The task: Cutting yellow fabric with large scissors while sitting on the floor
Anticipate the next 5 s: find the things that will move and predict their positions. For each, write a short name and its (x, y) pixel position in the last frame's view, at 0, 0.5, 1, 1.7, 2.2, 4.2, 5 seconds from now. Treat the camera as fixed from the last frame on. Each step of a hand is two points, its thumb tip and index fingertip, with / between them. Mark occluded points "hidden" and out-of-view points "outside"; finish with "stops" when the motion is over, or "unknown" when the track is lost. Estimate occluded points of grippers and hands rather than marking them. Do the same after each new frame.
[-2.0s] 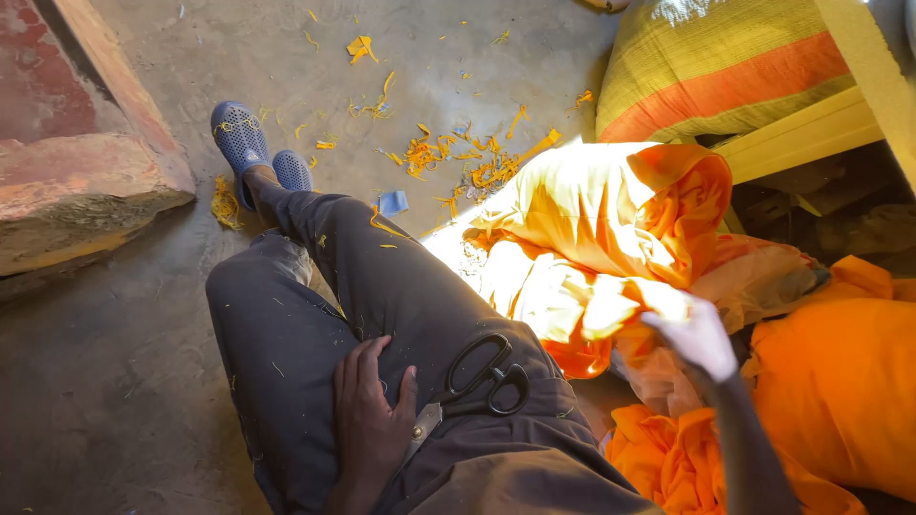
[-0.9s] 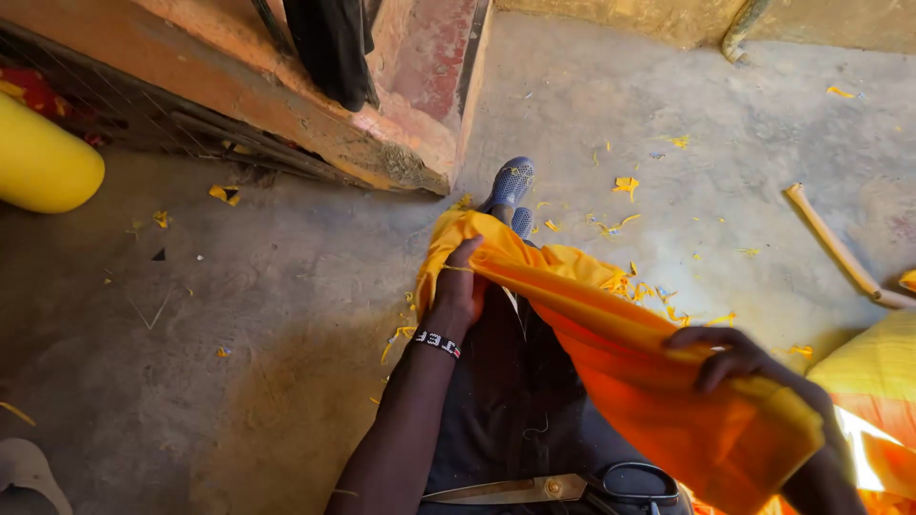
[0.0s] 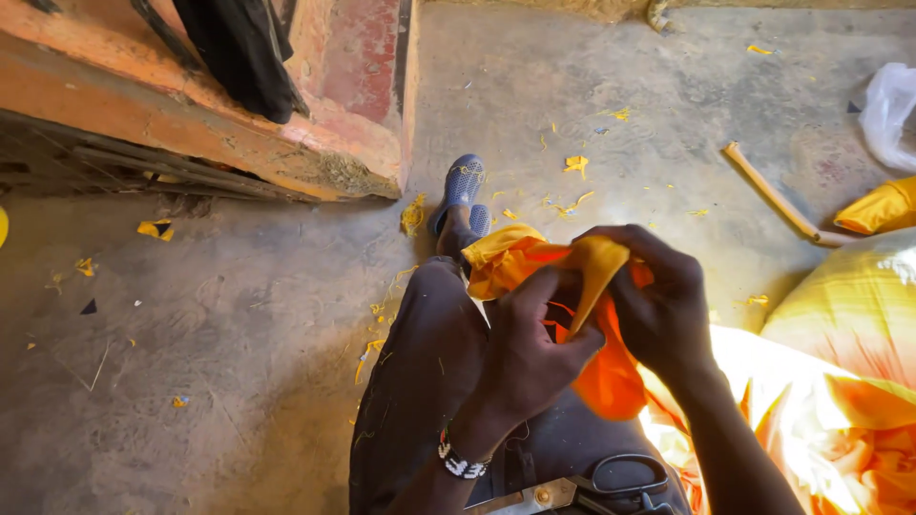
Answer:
yellow fabric garment: (572, 293) (506, 273) (534, 275) (489, 307) (501, 308) (461, 293) (479, 316)
large black-handled scissors: (555, 495) (555, 495) (555, 495) (555, 495) (539, 478) hidden (547, 294)
left hand: (596, 327)/(589, 296) (376, 282)/(383, 272) (369, 316)/(378, 299) (334, 366)/(334, 348) (450, 316)/(463, 294) (379, 243)/(340, 205) (421, 295)/(423, 297)
right hand: (603, 266)/(586, 244) (651, 244)/(636, 213) (702, 256)/(691, 228) (605, 314)/(606, 297) (633, 514)/(581, 469) (584, 294)/(579, 262) (595, 341)/(619, 312)

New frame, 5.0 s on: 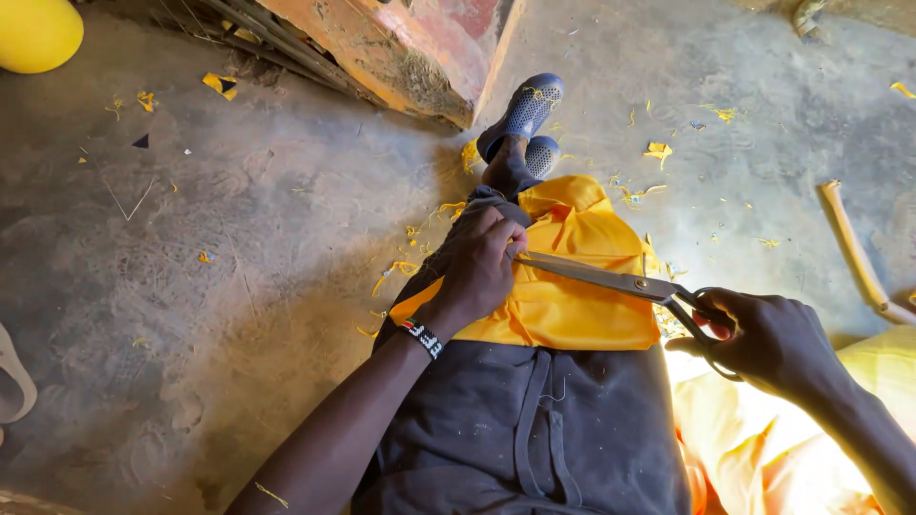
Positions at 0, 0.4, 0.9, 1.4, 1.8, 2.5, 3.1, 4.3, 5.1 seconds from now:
yellow fabric garment: (565, 286) (553, 277) (553, 268) (556, 262) (558, 260) (539, 270) (641, 206) (577, 286) (575, 291)
large black-handled scissors: (641, 286) (648, 281) (639, 289) (622, 286) (604, 274) (633, 215) (886, 60) (697, 365) (667, 390)
left hand: (514, 245)/(517, 248) (461, 228)/(464, 215) (497, 246)/(497, 249) (485, 244)/(491, 250) (479, 244)/(486, 252) (432, 211)/(432, 211) (490, 216)/(492, 208) (523, 331)/(525, 309) (510, 312)/(509, 311)
right hand: (675, 349)/(709, 328) (681, 338)/(709, 322) (683, 348)/(706, 326) (664, 327)/(683, 311) (666, 317)/(662, 291) (634, 289)/(667, 268) (826, 200)/(853, 166) (715, 436)/(750, 429) (702, 463)/(737, 459)

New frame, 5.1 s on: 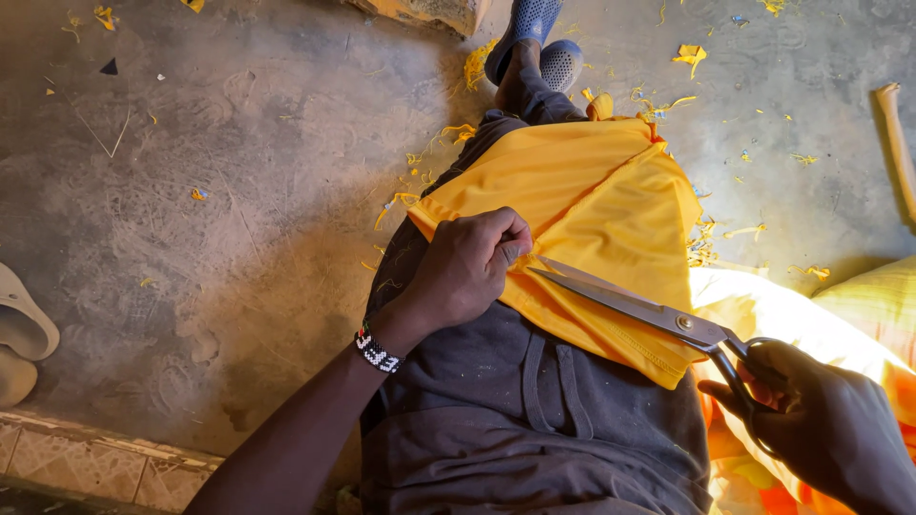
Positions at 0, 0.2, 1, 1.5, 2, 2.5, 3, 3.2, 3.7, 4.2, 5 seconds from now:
yellow fabric garment: (590, 222) (594, 220) (592, 223) (592, 222) (586, 224) (591, 217) (586, 207) (586, 206) (565, 221) (557, 209) (570, 177)
large black-handled scissors: (683, 323) (674, 318) (672, 309) (641, 292) (674, 300) (640, 266) (618, 244) (608, 239) (614, 180) (592, 110) (638, 173)
left hand: (516, 248)/(514, 247) (504, 251)/(513, 247) (505, 247)/(497, 244) (500, 229)/(497, 233) (463, 219)/(463, 218) (490, 229)/(494, 226) (483, 217)/(487, 218) (487, 214)/(491, 213) (385, 235)/(349, 185) (469, 185)/(462, 179) (586, 220)/(586, 245)
right hand: (716, 395)/(754, 391) (705, 387)/(752, 386) (704, 383)/(754, 378) (693, 364)/(718, 351) (698, 371)/(748, 370) (674, 338)/(717, 323) (637, 319)/(687, 308) (628, 314)/(679, 296) (611, 278)/(649, 260) (597, 205)/(615, 183) (602, 262)/(629, 246)

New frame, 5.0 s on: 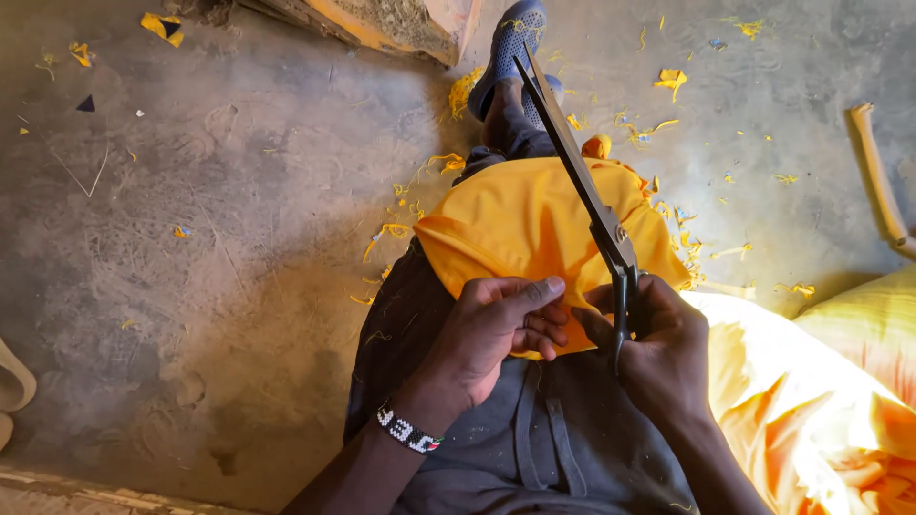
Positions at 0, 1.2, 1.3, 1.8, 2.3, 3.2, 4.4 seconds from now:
yellow fabric garment: (541, 236) (563, 246) (562, 248) (565, 240) (566, 239) (559, 250) (566, 246)
large black-handled scissors: (608, 229) (705, 247) (704, 295) (654, 337) (643, 323) (627, 329) (598, 307)
left hand: (557, 282)/(560, 304) (561, 301)/(553, 267) (565, 303)/(556, 261) (567, 317)/(564, 262) (560, 306)/(556, 260) (536, 298)/(525, 233) (542, 305)/(512, 214)
right hand: (577, 319)/(603, 301) (681, 333)/(694, 321) (703, 372)/(713, 349) (652, 434)/(687, 403) (641, 415)/(678, 405) (626, 431)/(653, 392) (593, 410)/(635, 384)

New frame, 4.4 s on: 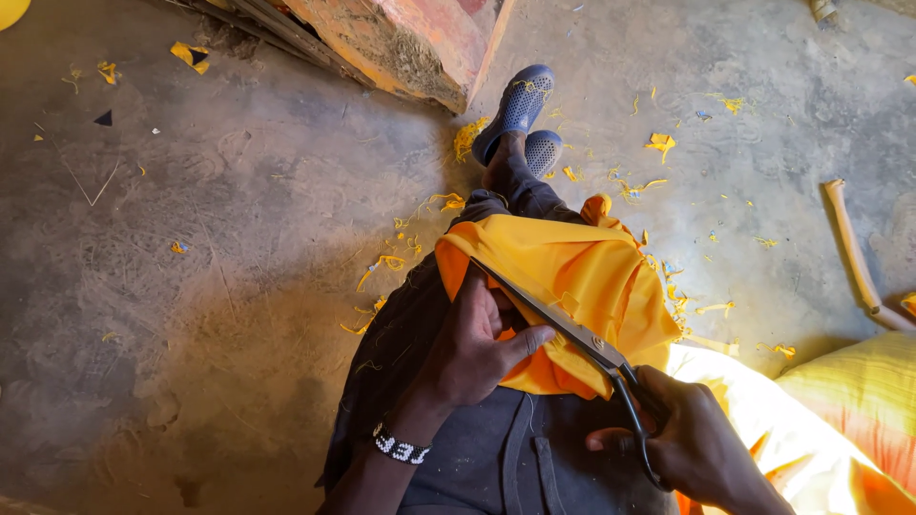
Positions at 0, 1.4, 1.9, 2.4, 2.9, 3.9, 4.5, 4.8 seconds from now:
large black-handled scissors: (597, 348) (605, 374) (600, 352) (597, 345) (617, 376) (600, 358) (608, 351) (623, 360)
left hand: (546, 340)/(523, 252) (531, 323)/(519, 247) (530, 321)/(511, 245) (529, 327)/(518, 250) (523, 319)/(512, 252) (530, 333)/(503, 242) (537, 343)/(503, 237) (536, 340)/(494, 236)
right hand: (587, 450)/(629, 427) (627, 476)/(648, 460) (661, 442)/(643, 458) (651, 438)/(641, 460) (627, 486)/(629, 445) (583, 457)/(623, 424) (603, 439)/(625, 424) (617, 461)/(629, 427)

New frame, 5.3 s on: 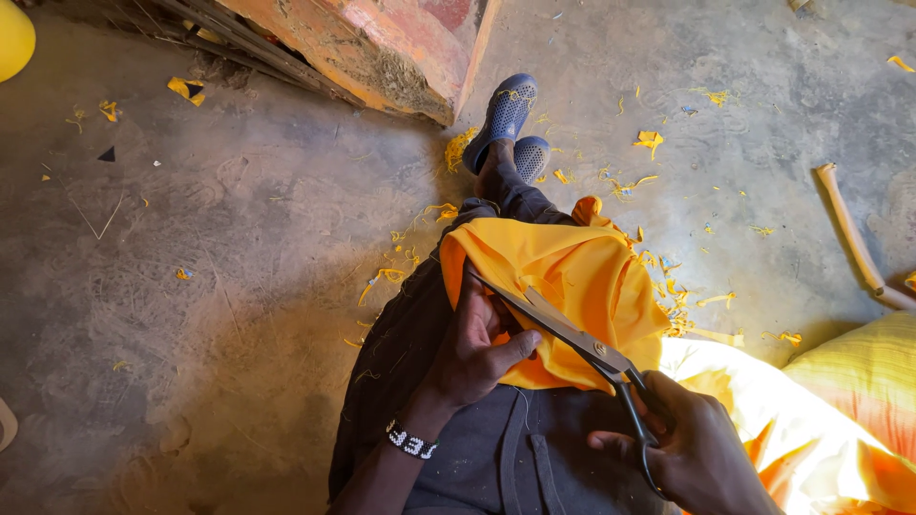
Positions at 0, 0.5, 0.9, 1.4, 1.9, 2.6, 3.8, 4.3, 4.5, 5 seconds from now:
yellow fabric garment: (565, 286) (561, 288) (566, 291) (564, 290) (570, 293) (584, 295) (581, 284) (579, 286) (574, 287) (591, 302)
large black-handled scissors: (600, 351) (625, 381) (614, 368) (601, 362) (595, 344) (625, 371) (618, 366) (609, 356) (623, 372) (675, 279)
left hand: (529, 344)/(508, 256) (515, 328)/(479, 237) (526, 340)/(489, 240) (526, 348)/(506, 258) (541, 353)/(505, 256) (545, 318)/(540, 263) (561, 343)/(540, 258) (560, 353)/(542, 264) (553, 344)/(531, 259) (599, 364)/(574, 275)
right hand: (594, 446)/(630, 424) (629, 484)/(644, 447) (613, 468)/(621, 410) (599, 461)/(617, 423) (589, 434)/(629, 430) (609, 471)/(633, 429) (613, 463)/(641, 442) (614, 450)/(610, 403) (626, 475)/(634, 432) (623, 384)/(640, 340)

